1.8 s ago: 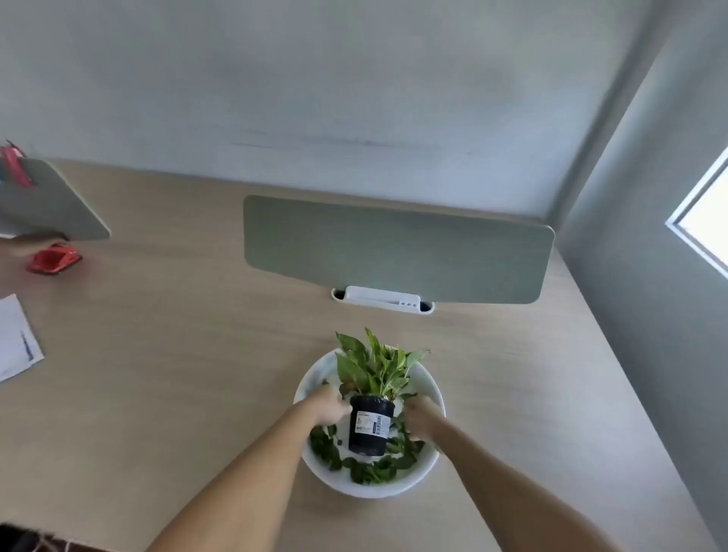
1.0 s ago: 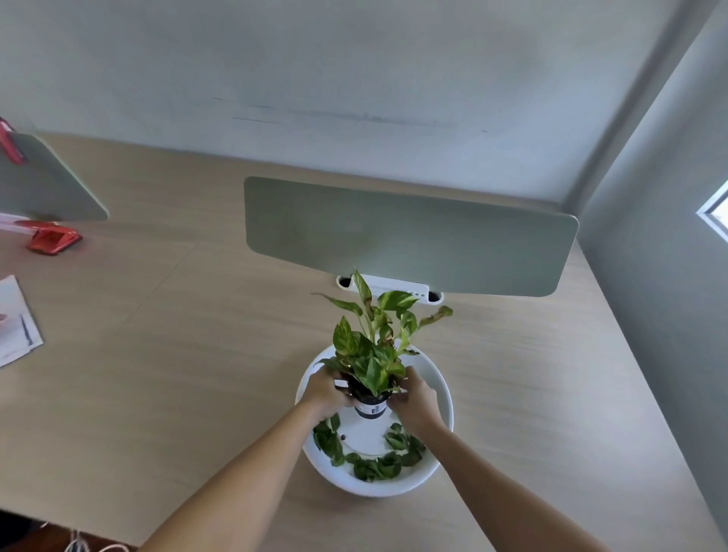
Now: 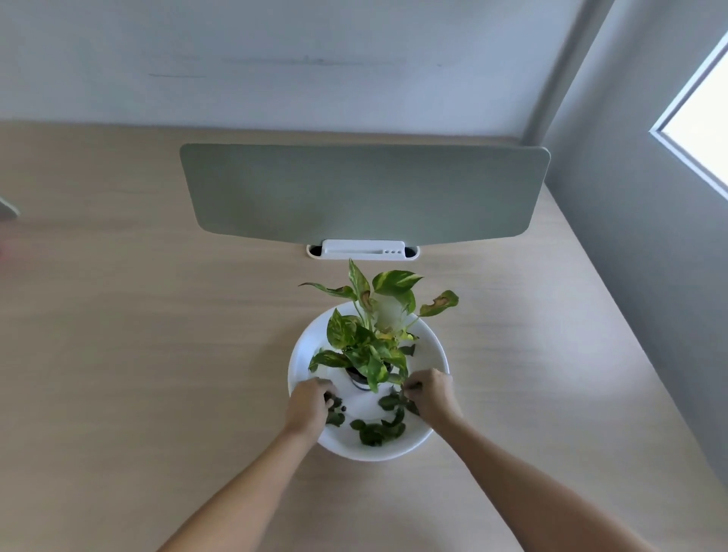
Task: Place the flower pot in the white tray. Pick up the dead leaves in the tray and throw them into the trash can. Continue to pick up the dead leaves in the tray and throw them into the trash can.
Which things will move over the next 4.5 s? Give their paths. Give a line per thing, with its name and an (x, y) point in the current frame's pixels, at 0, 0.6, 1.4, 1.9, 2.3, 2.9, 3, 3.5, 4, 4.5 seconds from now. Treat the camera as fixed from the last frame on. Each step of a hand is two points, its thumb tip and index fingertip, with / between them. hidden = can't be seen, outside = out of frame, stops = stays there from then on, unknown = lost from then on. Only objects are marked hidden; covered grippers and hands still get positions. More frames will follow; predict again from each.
bunch of loose green leaves: (331, 402) (389, 405) outside hidden hidden hidden hidden hidden hidden hidden
bunch of loose green leaves: (408, 397) (459, 395) outside hidden hidden hidden hidden hidden hidden hidden
bunch of loose green leaves: hidden hidden hidden hidden hidden (330, 416) (330, 416) (330, 416) (347, 411) (346, 408)
left hand: (325, 396)/(336, 397) (384, 404)/(384, 397) outside outside outside (496, 460)/(499, 461) (424, 455)/(431, 454) (322, 367)/(328, 360) (358, 415)/(345, 377) (341, 410)/(339, 409)
right hand: (414, 393)/(404, 393) (462, 398)/(458, 390) outside outside outside (554, 443)/(552, 449) (504, 418)/(500, 422) (419, 358)/(406, 353) (385, 401)/(386, 380) (408, 401)/(399, 399)

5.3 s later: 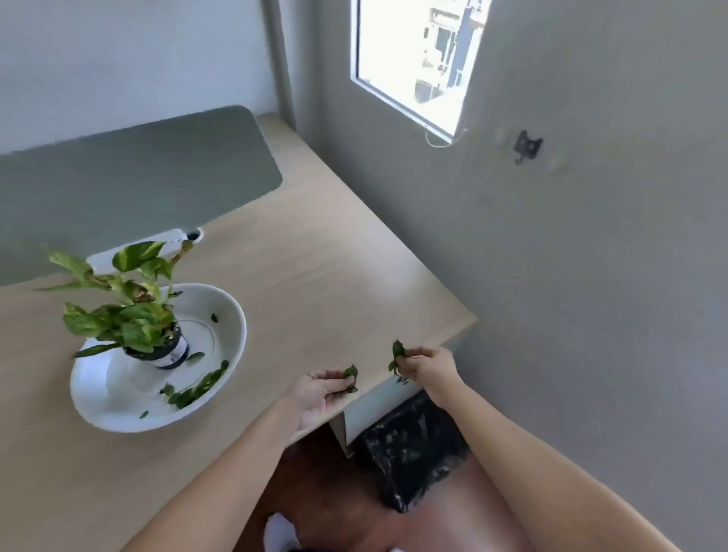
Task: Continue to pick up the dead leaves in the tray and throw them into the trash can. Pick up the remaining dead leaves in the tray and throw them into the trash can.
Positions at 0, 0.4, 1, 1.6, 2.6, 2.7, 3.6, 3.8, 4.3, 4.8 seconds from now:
bunch of loose green leaves: (350, 378) (421, 442) (406, 437) (406, 437) hidden hidden hidden hidden hidden hidden
bunch of loose green leaves: (398, 360) (451, 429) (420, 456) (420, 456) hidden hidden hidden hidden hidden hidden
bunch of loose green leaves: (179, 396) (179, 396) (179, 396) (179, 396) (179, 396) (179, 396) (183, 399) (170, 400) (159, 403) (158, 403)
bunch of loose green leaves: (208, 381) (208, 381) (208, 381) (208, 381) (208, 381) (208, 381) (208, 381) (208, 381) (195, 392) (206, 384)
left hand: (351, 388)/(349, 379) (434, 441)/(435, 433) (417, 435)/(412, 431) (425, 342)/(427, 345) (159, 393)/(173, 376) (166, 395)/(180, 381) (180, 404)/(173, 399) (146, 405)/(160, 396) (144, 409)/(160, 401) (155, 413)/(154, 402)
right hand: (396, 364)/(402, 357) (461, 428)/(466, 424) (450, 438)/(449, 433) (458, 347)/(454, 344) (203, 347)/(207, 323) (205, 350)/(207, 319) (204, 370)/(198, 376) (214, 354)/(205, 362) (197, 373)/(185, 379) (175, 404)/(197, 361)

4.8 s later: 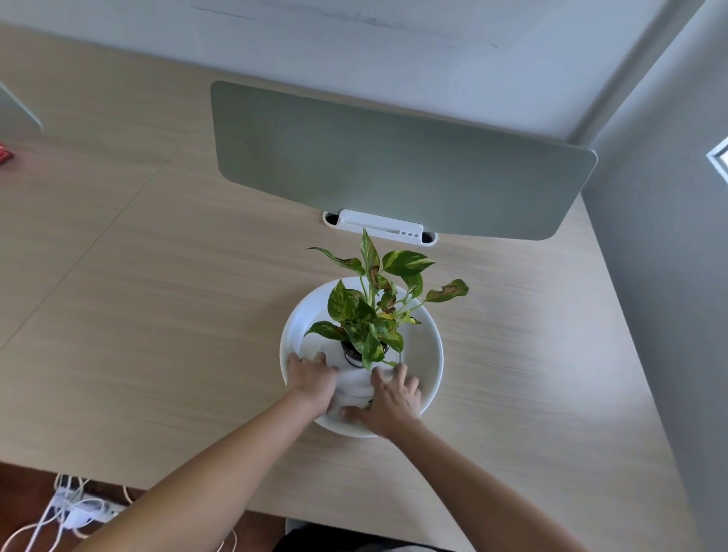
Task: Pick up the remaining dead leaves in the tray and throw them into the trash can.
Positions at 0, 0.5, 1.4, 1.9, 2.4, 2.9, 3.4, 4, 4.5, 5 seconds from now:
bunch of loose green leaves: (328, 389) (328, 390) (324, 378) (322, 371) (358, 378) (525, 506) outside hidden hidden hidden
bunch of loose green leaves: (373, 406) (383, 403) (397, 392) (391, 396) (437, 378) (572, 547) outside hidden hidden hidden
left hand: (322, 397)/(324, 381) (313, 388)/(322, 398) (309, 382)/(316, 380) (320, 381)/(323, 376) (362, 390)/(356, 380) (523, 520)/(524, 506) outside outside outside (353, 389)/(353, 389)
right hand: (345, 410)/(376, 374) (396, 405)/(385, 408) (408, 384)/(396, 388) (401, 395)/(393, 398) (435, 380)/(442, 376) (578, 542)/(592, 548) outside outside outside (447, 419)/(444, 417)

